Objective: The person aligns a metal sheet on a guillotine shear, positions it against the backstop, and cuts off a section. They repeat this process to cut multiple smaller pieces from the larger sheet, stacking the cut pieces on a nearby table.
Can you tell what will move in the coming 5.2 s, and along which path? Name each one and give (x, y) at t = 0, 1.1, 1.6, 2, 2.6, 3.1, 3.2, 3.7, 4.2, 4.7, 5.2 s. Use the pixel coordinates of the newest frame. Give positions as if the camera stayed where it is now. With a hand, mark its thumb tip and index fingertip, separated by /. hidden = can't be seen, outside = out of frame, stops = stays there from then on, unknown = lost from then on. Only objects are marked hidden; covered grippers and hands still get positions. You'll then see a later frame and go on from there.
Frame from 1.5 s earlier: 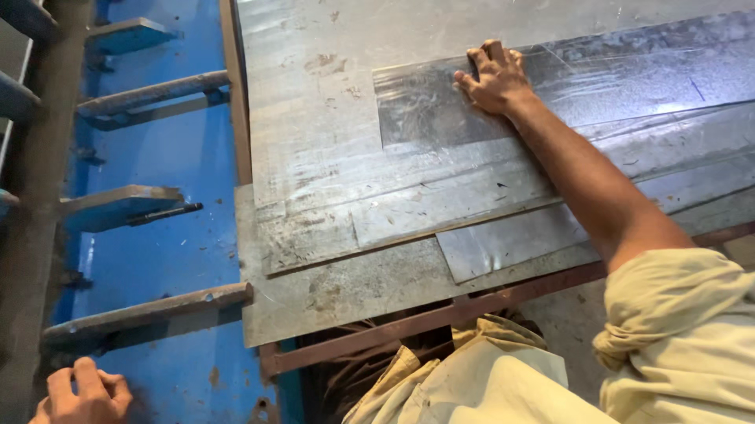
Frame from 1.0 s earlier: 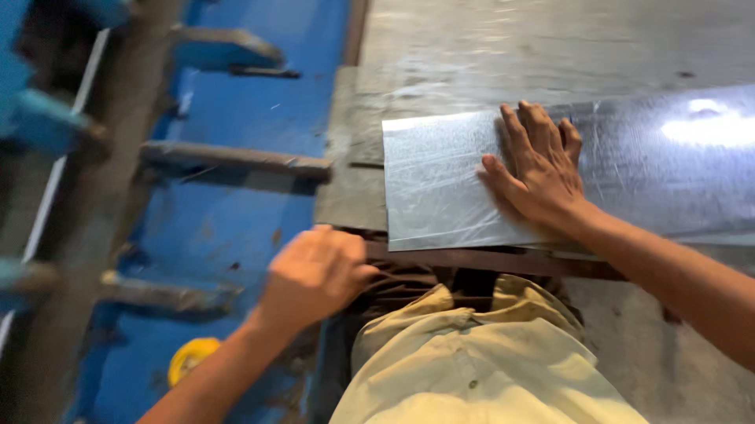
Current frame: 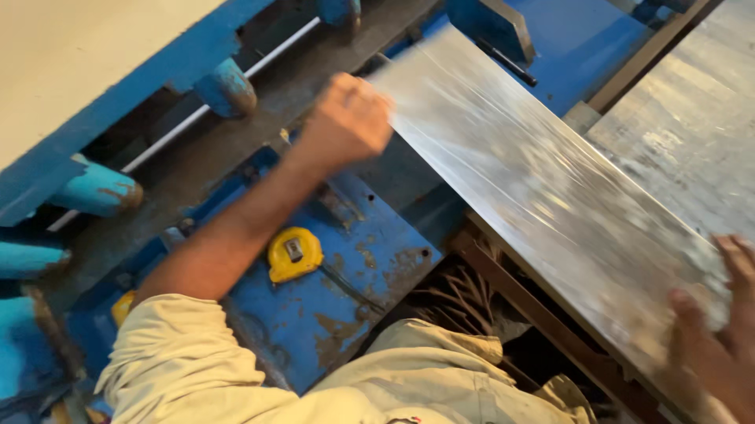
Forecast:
galvanized metal strip with pen marks: (566, 212) (523, 188) (510, 174) (490, 153) (473, 144) (456, 137) (457, 134) (459, 132) (458, 130) (466, 128) (468, 126)
left hand: (375, 117)/(379, 104) (432, 189)/(436, 187) (437, 188)/(430, 189) (413, 151)/(412, 149) (368, 109)/(370, 95) (350, 96)/(348, 67) (349, 97)/(348, 67) (351, 97)/(351, 65) (351, 97)/(349, 65) (353, 98)/(352, 65) (353, 95)/(359, 60)

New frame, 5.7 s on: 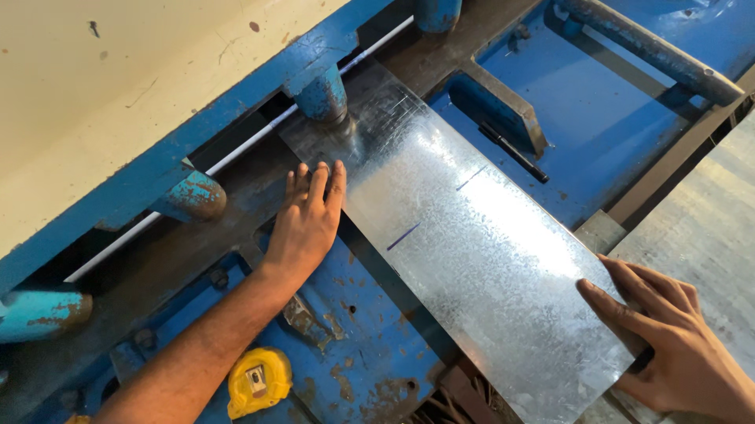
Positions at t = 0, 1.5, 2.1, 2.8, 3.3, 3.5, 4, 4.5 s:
galvanized metal strip with pen marks: (458, 238) (457, 233) (454, 232) (458, 229) (456, 232) (454, 232) (451, 231) (450, 223)
left hand: (327, 197)/(336, 162) (330, 202)/(331, 166) (335, 206)/(337, 184) (334, 210)/(339, 182) (335, 206)/(339, 183) (335, 206)/(339, 182) (336, 210)/(338, 186) (342, 209)/(343, 186)
right hand: (585, 367)/(582, 287) (611, 376)/(591, 281) (607, 382)/(584, 280) (617, 381)/(594, 279) (606, 381)/(586, 278) (603, 379)/(584, 276) (609, 365)/(589, 267) (612, 373)/(592, 274)

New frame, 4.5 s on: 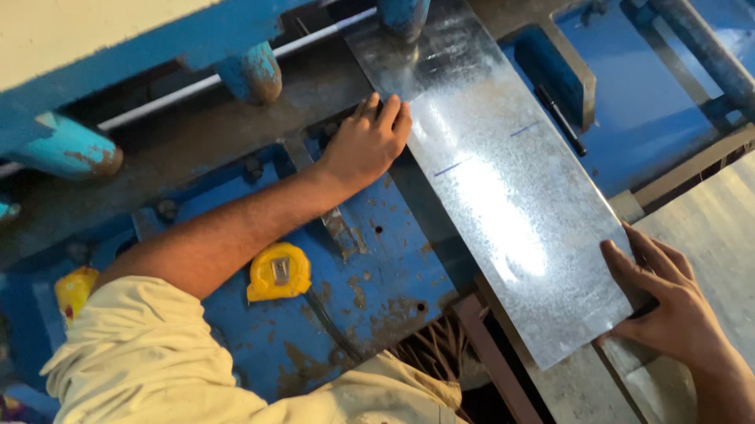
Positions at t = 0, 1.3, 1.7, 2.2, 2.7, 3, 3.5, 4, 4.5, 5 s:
galvanized metal strip with pen marks: (493, 174) (495, 180) (496, 184) (499, 185) (497, 183) (496, 185) (496, 191) (495, 193) (529, 260) (543, 271)
left hand: (391, 133)/(401, 109) (389, 129)/(399, 107) (391, 129)/(401, 107) (392, 130)/(403, 105) (387, 132)/(400, 105) (384, 135)/(399, 107) (384, 136)/(398, 110) (385, 136)/(400, 109) (413, 197)/(425, 184) (426, 220)/(425, 214)
right hand: (596, 342)/(606, 253) (599, 351)/(605, 259) (591, 347)/(602, 259) (586, 341)/(604, 255) (592, 339)/(604, 250) (594, 342)/(605, 253) (589, 342)/(602, 257) (585, 337)/(602, 255) (652, 385)/(652, 324) (642, 423)/(672, 359)

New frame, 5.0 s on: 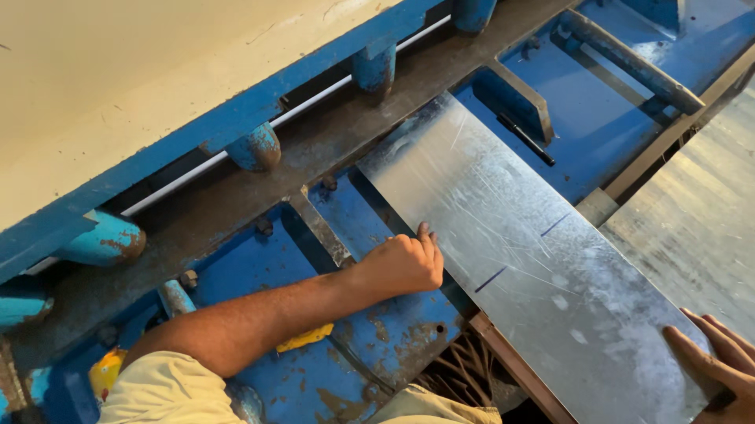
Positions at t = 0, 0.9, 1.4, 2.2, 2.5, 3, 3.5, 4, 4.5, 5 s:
galvanized metal strip with pen marks: (537, 269) (536, 275) (528, 271) (464, 226) (453, 218) (423, 180) (423, 160) (411, 135) stops
left hand: (424, 241)/(422, 236) (427, 239)/(435, 229) (426, 242)/(433, 235) (382, 196)/(383, 196) (376, 190)/(377, 197) (392, 205)/(398, 191) (386, 203)/(393, 193) (369, 171)/(368, 142) (364, 166)/(360, 132) (363, 165)/(360, 132)
right hand: (663, 396)/(670, 327) (669, 380)/(665, 321) (657, 411)/(675, 336) (594, 370)/(550, 287) (571, 351)/(537, 273) (499, 284)/(475, 194) (523, 221)/(514, 179) (489, 175)/(488, 137) (485, 166)/(481, 128) (485, 160)/(482, 126)

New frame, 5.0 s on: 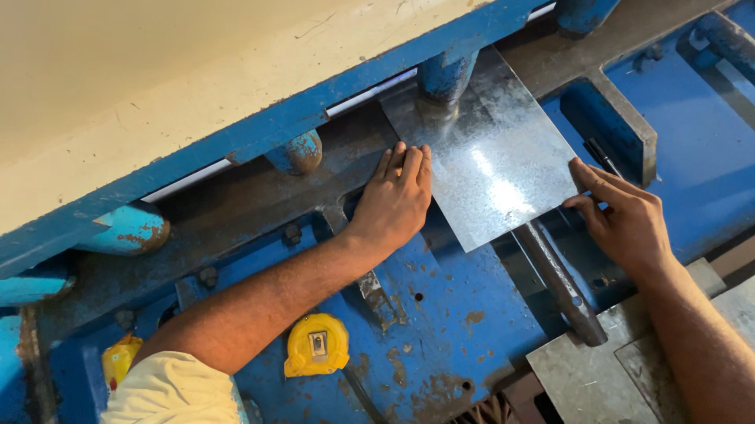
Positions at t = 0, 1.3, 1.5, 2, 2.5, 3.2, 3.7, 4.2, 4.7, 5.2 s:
left hand: (419, 184)/(422, 145) (424, 193)/(427, 146) (424, 191)/(429, 145) (425, 191)/(430, 145) (424, 192)/(428, 146) (428, 189)/(425, 148) (428, 187)/(422, 147) (425, 190)/(428, 162) stops

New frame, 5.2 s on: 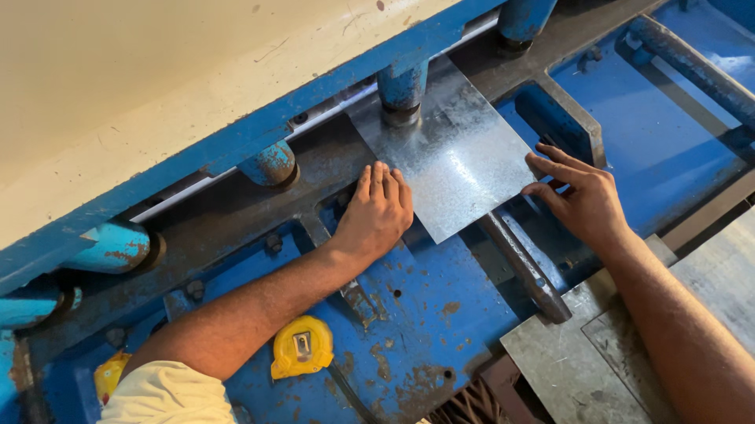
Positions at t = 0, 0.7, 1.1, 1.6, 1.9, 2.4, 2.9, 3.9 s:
left hand: (395, 196)/(394, 169) (443, 243)/(388, 167) (440, 246)/(389, 177) (403, 199)/(400, 184) (406, 221)/(406, 199) (411, 224)/(405, 207) (416, 227)/(410, 213) (517, 301)/(520, 294)
right hand: (526, 191)/(530, 158) (522, 192)/(522, 157) (523, 183)/(520, 146) (458, 138)/(477, 133) (488, 180)/(513, 179) (609, 192)/(626, 193) (600, 352)/(615, 324) (582, 394)/(589, 364)

